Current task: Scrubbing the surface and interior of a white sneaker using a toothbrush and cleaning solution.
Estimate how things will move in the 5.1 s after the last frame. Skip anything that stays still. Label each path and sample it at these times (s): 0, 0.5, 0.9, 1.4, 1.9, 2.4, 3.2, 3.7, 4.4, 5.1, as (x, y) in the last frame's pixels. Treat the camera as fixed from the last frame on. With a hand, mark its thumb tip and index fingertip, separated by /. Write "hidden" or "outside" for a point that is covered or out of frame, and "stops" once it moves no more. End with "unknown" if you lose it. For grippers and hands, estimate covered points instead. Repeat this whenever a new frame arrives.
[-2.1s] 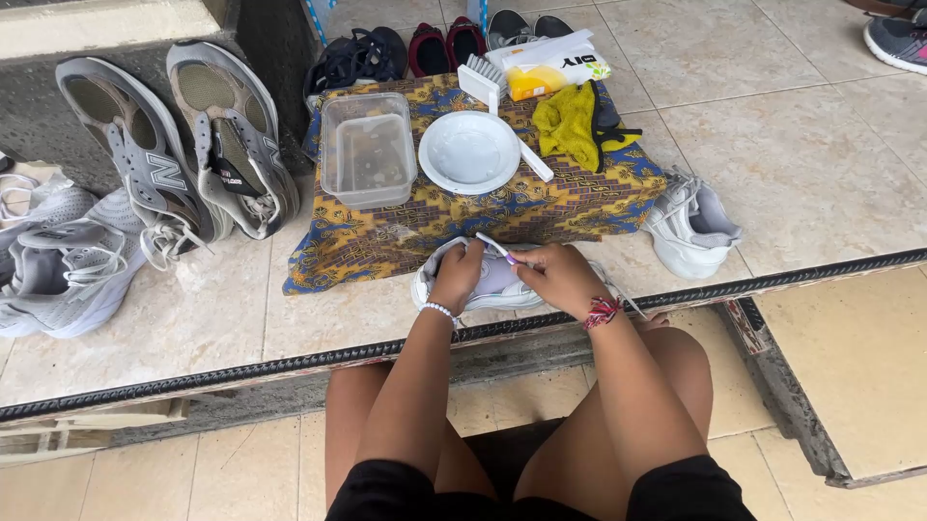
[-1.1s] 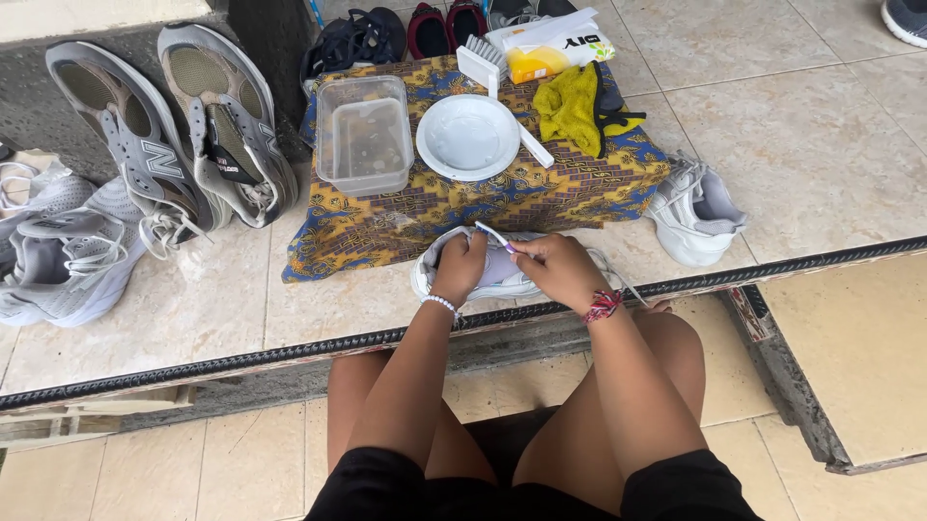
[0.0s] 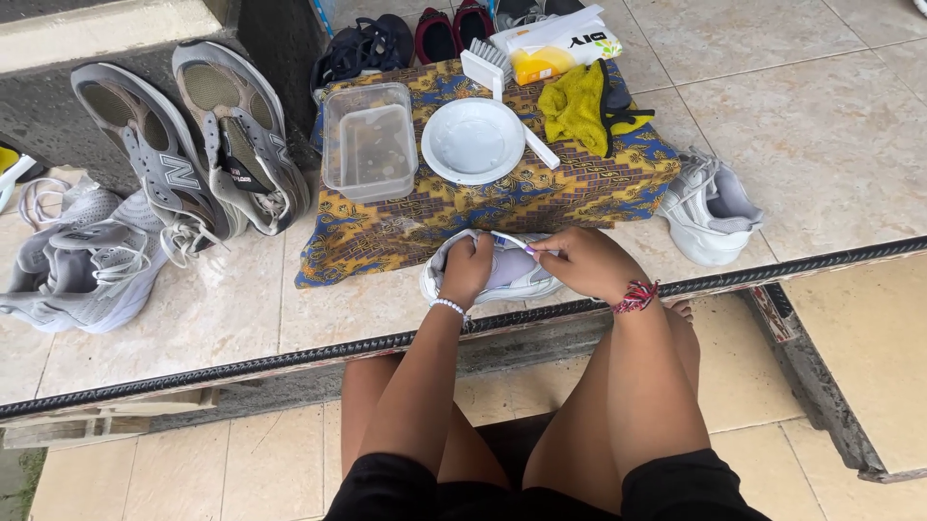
purple and white toothbrush: (529, 250) (512, 249) (514, 250) (505, 255) (512, 261) (517, 258) (515, 263) (508, 256) (515, 260) (524, 264)
right hand: (549, 252)/(534, 242) (521, 253)/(516, 250) (517, 256)/(523, 267) (516, 267)/(511, 261) (525, 272)/(517, 266) (527, 271)/(523, 265) (530, 277)/(521, 271) (520, 270)/(510, 256) (531, 272)/(517, 260) (537, 273)/(526, 262)

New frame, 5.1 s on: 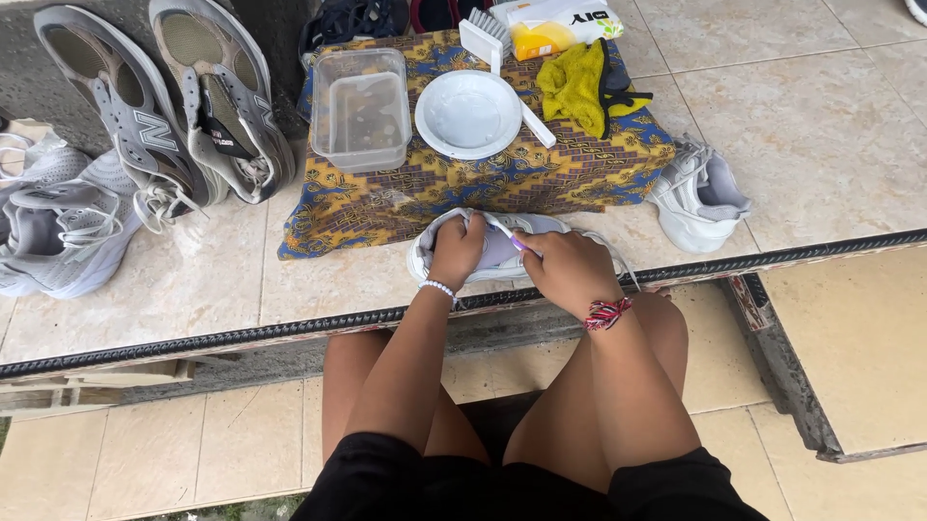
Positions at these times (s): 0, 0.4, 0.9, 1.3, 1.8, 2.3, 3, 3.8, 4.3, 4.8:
purple and white toothbrush: (519, 243) (518, 247) (524, 233) (526, 248) (523, 239) (521, 140) (505, 181) (474, 164) (459, 164) (464, 140)
white plastic bowl: (468, 114) (468, 114) (468, 114) (468, 114) (468, 114) (468, 114) (469, 142) (463, 142) (461, 135) (464, 126)
left hand: (475, 213)/(483, 238) (477, 214)/(481, 237) (475, 211)/(480, 233) (476, 211)/(478, 233) (483, 218)/(481, 235) (487, 206)/(490, 229) (468, 187)/(485, 227) (445, 179)/(480, 210) (448, 178)/(469, 199) (451, 180)/(471, 200)
right hand: (533, 253)/(520, 241) (533, 259)/(520, 250) (529, 242)/(530, 246) (536, 257)/(530, 249) (540, 263)/(527, 234) (542, 170)/(534, 143) (531, 206)/(515, 187) (497, 185)/(473, 163) (480, 181)/(461, 163) (477, 152)/(463, 132)

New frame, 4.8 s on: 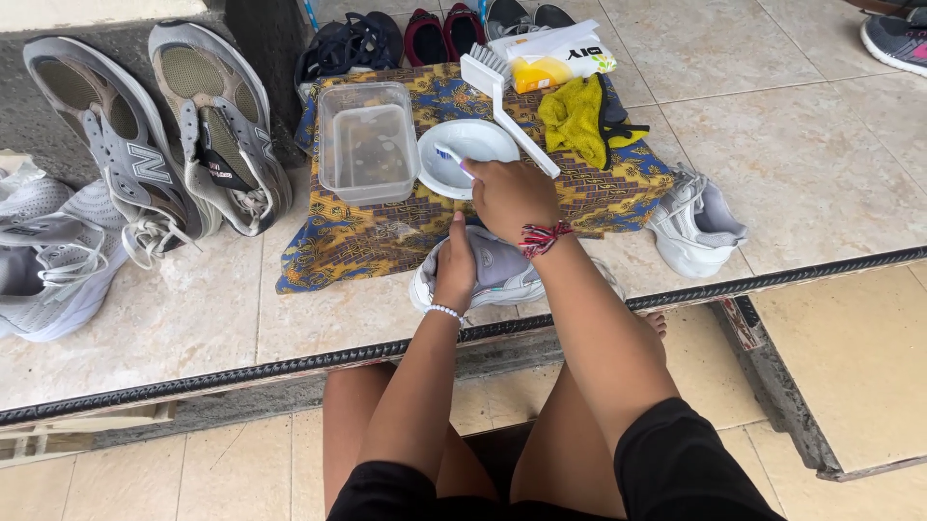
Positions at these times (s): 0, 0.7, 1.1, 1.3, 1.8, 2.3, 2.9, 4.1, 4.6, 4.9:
purple and white toothbrush: (469, 172) (481, 201) (458, 191) (456, 196) (470, 211) (462, 196) (470, 194) (542, 257) (552, 255) (547, 263)
left hand: (456, 212)/(473, 229) (437, 201)/(466, 220) (437, 201)/(482, 225) (428, 195)/(491, 228) (432, 195)/(474, 215) (440, 194)/(469, 213) (479, 216)/(492, 245) (476, 237)/(487, 247) (475, 244)/(485, 269) (483, 248)/(485, 273)
right hand: (483, 184)/(467, 164) (500, 216)/(483, 197) (475, 209)/(462, 198) (477, 218)/(461, 204) (490, 225)/(472, 212) (478, 218)/(463, 198) (491, 209)/(470, 187) (554, 264)/(542, 262) (559, 262)/(549, 265) (555, 268)/(546, 271)

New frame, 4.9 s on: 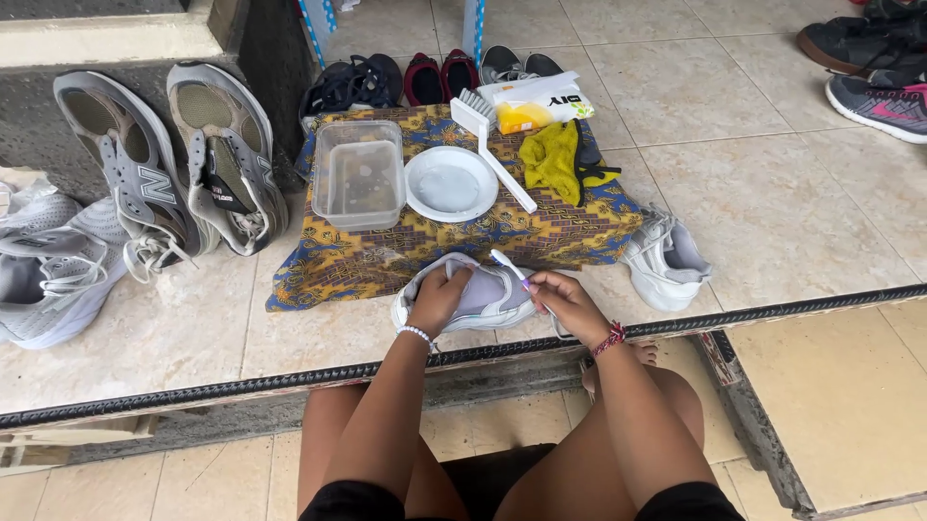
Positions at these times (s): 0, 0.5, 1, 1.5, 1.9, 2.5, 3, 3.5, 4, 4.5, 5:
purple and white toothbrush: (527, 284) (524, 283) (532, 285) (541, 269) (535, 277) (542, 285) (558, 272) (548, 284) (547, 290) (557, 278) (552, 284)
left hand: (467, 267)/(468, 291) (469, 275)/(473, 288) (454, 259)/(452, 265) (447, 255)/(451, 263) (453, 258)/(459, 267) (470, 292)/(471, 281) (472, 289)/(475, 282) (484, 265)/(474, 293) (472, 279)/(472, 296) stops
right hand: (534, 289)/(526, 291) (532, 290)/(525, 293) (534, 275)/(549, 308) (539, 261)/(557, 273) (539, 258)/(553, 277) (544, 268)/(552, 282) (563, 253)/(574, 269) (545, 265)/(559, 278) (537, 270)/(560, 283) (557, 263)/(573, 276) (551, 269)/(566, 281)

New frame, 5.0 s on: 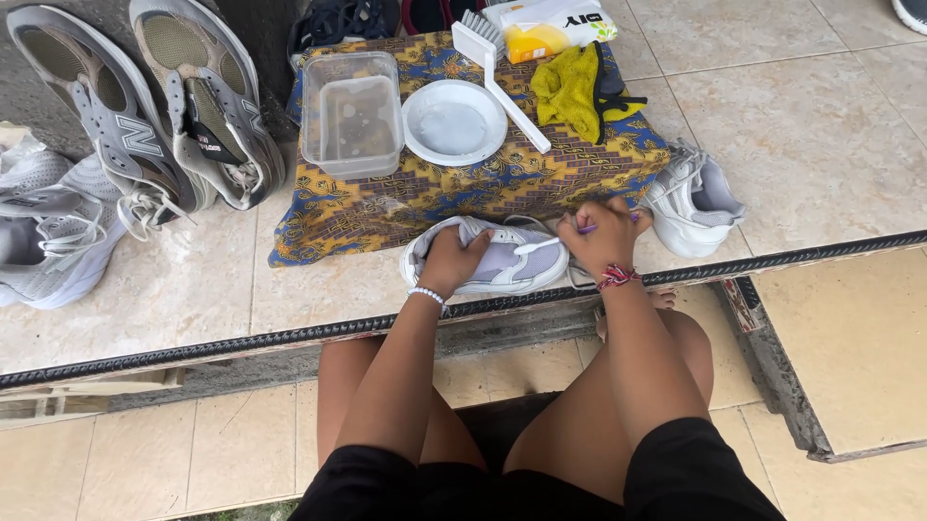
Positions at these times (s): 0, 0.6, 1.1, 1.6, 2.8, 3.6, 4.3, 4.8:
purple and white toothbrush: (566, 236) (546, 251) (579, 232) (558, 240) (552, 238) (557, 240) (557, 243) (568, 234)
right hand: (565, 220)/(582, 232) (534, 238)/(558, 245) (579, 213)/(597, 225) (554, 222)/(573, 234) (543, 223)/(562, 234) (554, 222)/(568, 234) (552, 225)/(569, 240) (559, 219)/(582, 232)

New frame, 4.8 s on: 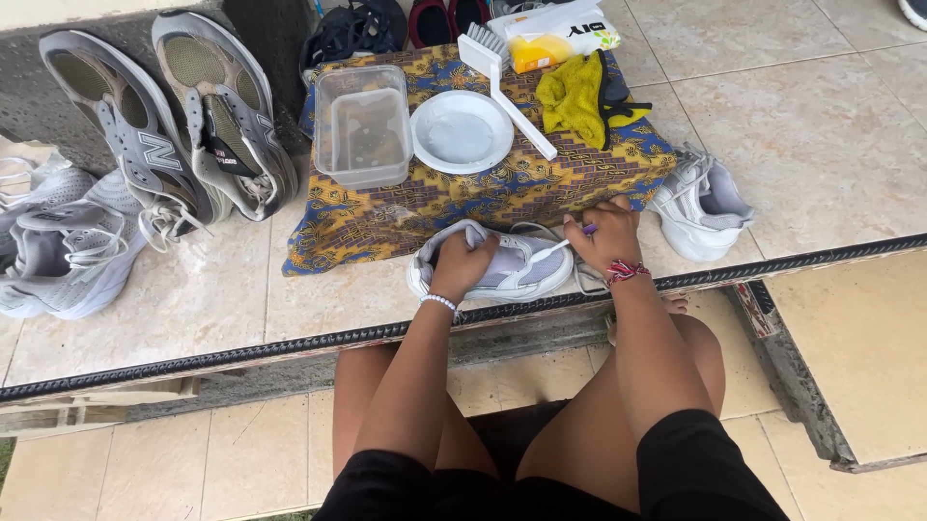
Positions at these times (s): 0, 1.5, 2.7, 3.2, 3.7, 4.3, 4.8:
purple and white toothbrush: (575, 237) (557, 253) (557, 249) (568, 236) (566, 233) (569, 231) (550, 251)
left hand: (494, 241)/(490, 249) (501, 247)/(496, 255) (499, 237)/(487, 257) (498, 263)/(494, 251) (492, 251)/(485, 242) stops
right hand: (566, 222)/(589, 235) (548, 245)/(566, 251) (550, 232)/(569, 239) (560, 222)/(577, 230) (570, 215)/(587, 226) (575, 213)/(591, 224) (535, 236)/(553, 242)

